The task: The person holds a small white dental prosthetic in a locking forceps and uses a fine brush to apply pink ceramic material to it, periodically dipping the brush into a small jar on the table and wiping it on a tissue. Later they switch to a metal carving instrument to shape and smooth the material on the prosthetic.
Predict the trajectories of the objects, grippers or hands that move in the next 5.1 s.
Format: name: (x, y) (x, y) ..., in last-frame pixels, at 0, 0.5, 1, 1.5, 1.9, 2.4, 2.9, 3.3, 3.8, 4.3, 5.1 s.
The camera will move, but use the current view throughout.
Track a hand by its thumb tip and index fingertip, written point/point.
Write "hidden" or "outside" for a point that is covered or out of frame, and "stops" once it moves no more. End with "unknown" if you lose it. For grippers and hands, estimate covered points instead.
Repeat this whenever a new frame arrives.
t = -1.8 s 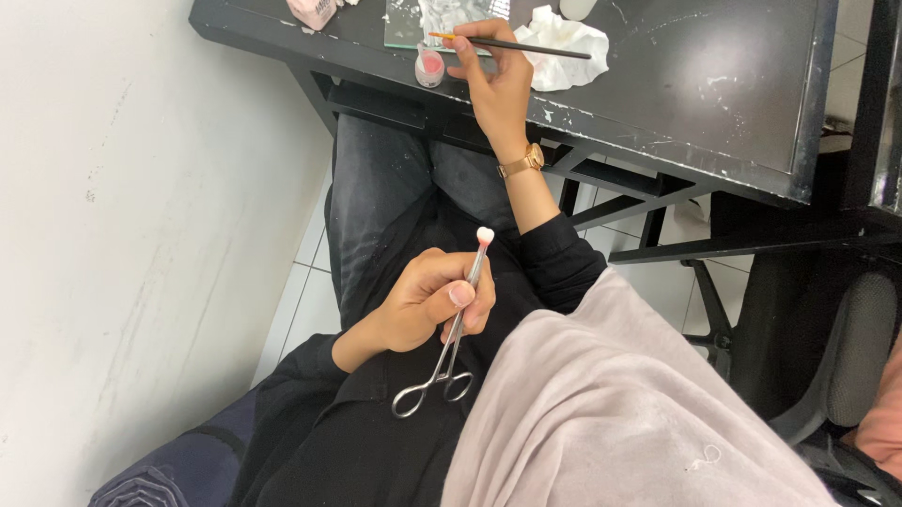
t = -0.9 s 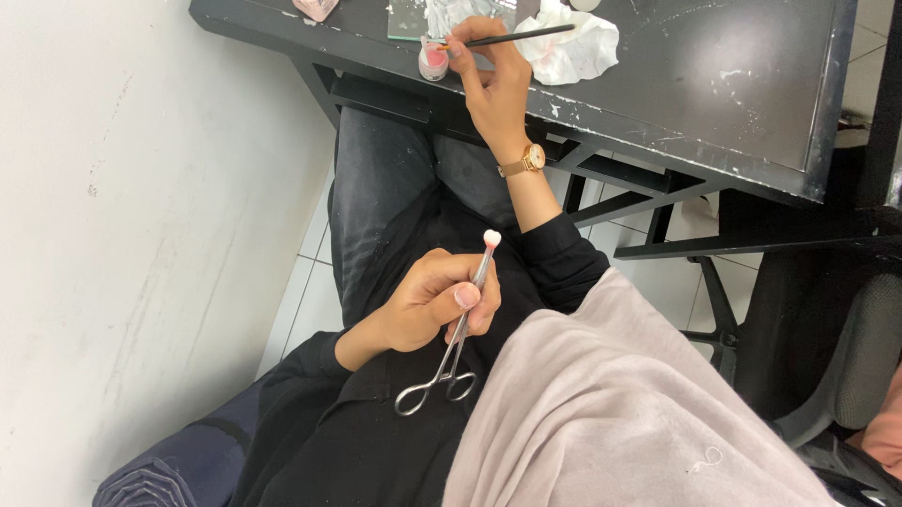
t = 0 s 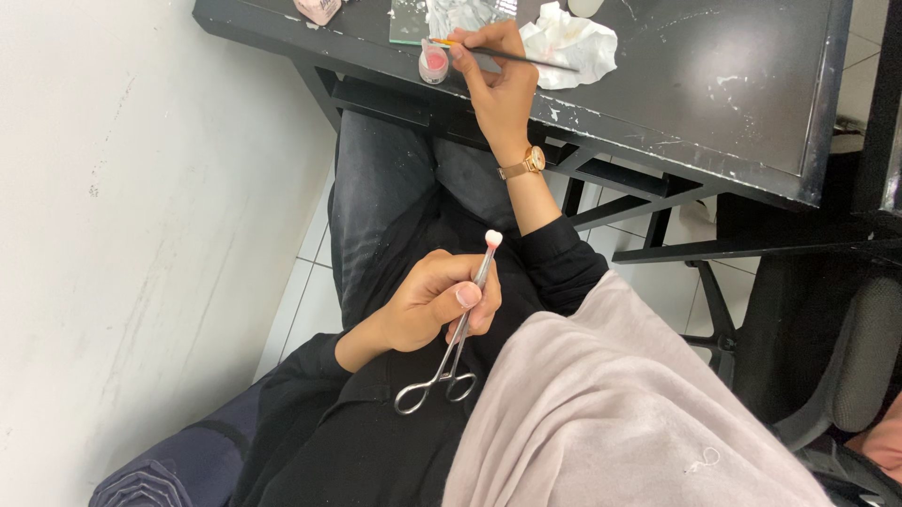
metal locking forceps with white dental prosthetic: (462, 324) (461, 321) (463, 320) (463, 318) (462, 304) (472, 321) (470, 320) (472, 322) stops
fine brush with black handle and gold ferrule: (502, 55) (504, 55) (505, 55) (516, 51) (597, 79) (685, 196) (667, 189) (668, 195) (671, 195) (675, 203) (677, 206)
left hand: (473, 286)/(470, 319) (474, 283)/(469, 316) (472, 282)/(469, 316) (472, 282)/(469, 315) (459, 262)/(472, 298) (470, 279)/(480, 304) (466, 280)/(477, 305) (470, 283)/(480, 305) (472, 285)/(481, 306) (477, 289)/(484, 307) (478, 293)/(484, 308)
right hand: (454, 45)/(468, 39) (453, 43)/(468, 44) (452, 44)/(467, 44) (460, 39)/(473, 37) (548, 84)/(580, 62) (591, 209)/(622, 179) (571, 204)/(611, 179) (568, 205)/(613, 183) (572, 206)/(618, 184) (575, 213)/(620, 191) (581, 215)/(624, 194)

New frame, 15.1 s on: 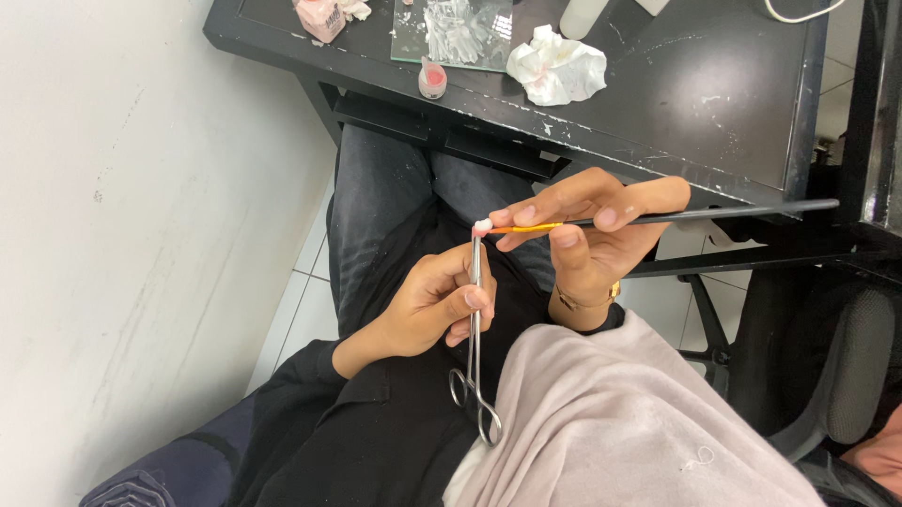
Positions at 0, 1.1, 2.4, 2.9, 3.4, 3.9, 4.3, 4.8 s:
fine brush with black handle and gold ferrule: (661, 217) (663, 216) (564, 222) (551, 231) (548, 242) (554, 238) (554, 228) (554, 220)
right hand: (565, 218)/(604, 200) (564, 217)/(607, 198) (545, 215)/(565, 197) (532, 230)/(552, 207) (527, 243)/(551, 215) (537, 241)/(557, 211) (552, 231)/(570, 207) (597, 229)/(573, 205)

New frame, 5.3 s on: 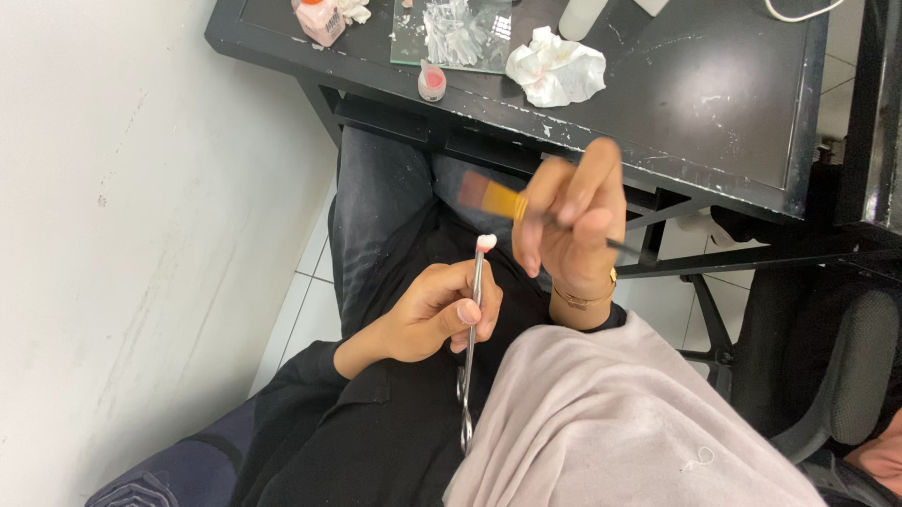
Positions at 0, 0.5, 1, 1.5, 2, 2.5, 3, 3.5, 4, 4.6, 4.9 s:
fine brush with black handle and gold ferrule: (550, 220) (545, 229) (555, 238) (558, 233) (501, 76) (523, 72) (507, 47) (512, 60) (499, 67) stops
left hand: (471, 306)/(478, 319) (473, 310)/(481, 320) (473, 312)/(481, 323) (475, 317)/(480, 329) (476, 313)/(476, 340) stops
right hand: (606, 229)/(572, 209) (602, 238)/(565, 211) (600, 241)/(570, 215) (601, 230)/(576, 208) (485, 67)/(503, 63) (512, 63)/(496, 65) (477, 36)/(479, 29) (475, 44)/(474, 52) (457, 53)/(461, 60) stops

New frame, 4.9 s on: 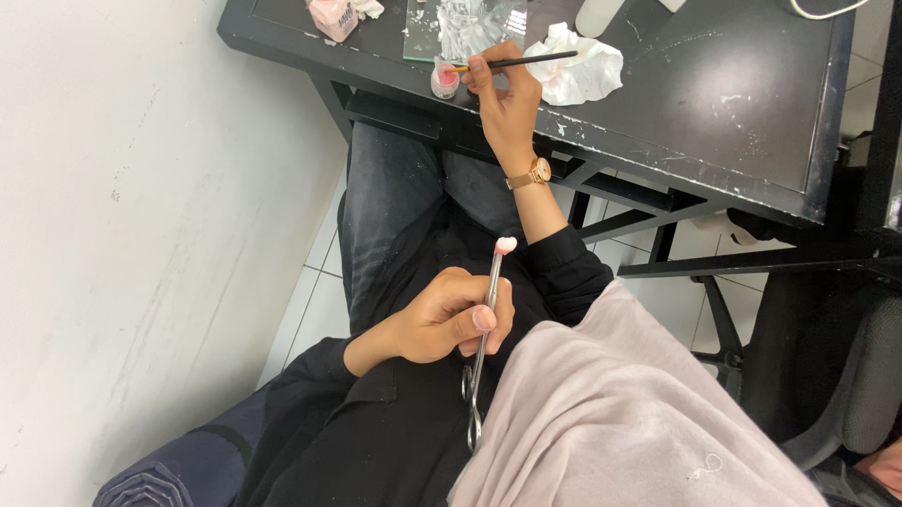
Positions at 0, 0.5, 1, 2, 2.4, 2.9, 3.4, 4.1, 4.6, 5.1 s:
metal locking forceps with white dental prosthetic: (483, 338) (481, 338) (467, 338) (459, 337) (449, 317) (456, 273) (471, 303) (485, 311) (486, 315) (469, 324)
fine brush with black handle and gold ferrule: (512, 62) (515, 59) (506, 65) (500, 65) (520, 61) (530, 74) (566, 185) (579, 281) (574, 285) (590, 258)
left hand: (488, 314)/(488, 341) (484, 318)/(486, 341) (470, 313)/(470, 339) (457, 320)/(459, 350) (436, 304)/(453, 328) (444, 275)/(465, 289) (462, 304)/(478, 316) (486, 312)/(497, 331) (486, 315)/(497, 335) (454, 309)/(474, 347)
right hand: (469, 48)/(473, 54) (470, 46)/(474, 51) (464, 47)/(466, 51) (459, 57)/(462, 62) (482, 45)/(480, 47) (491, 58)/(513, 54) (561, 186)/(572, 180) (531, 257)/(571, 243) (538, 255)/(567, 247) (576, 237)/(588, 217)

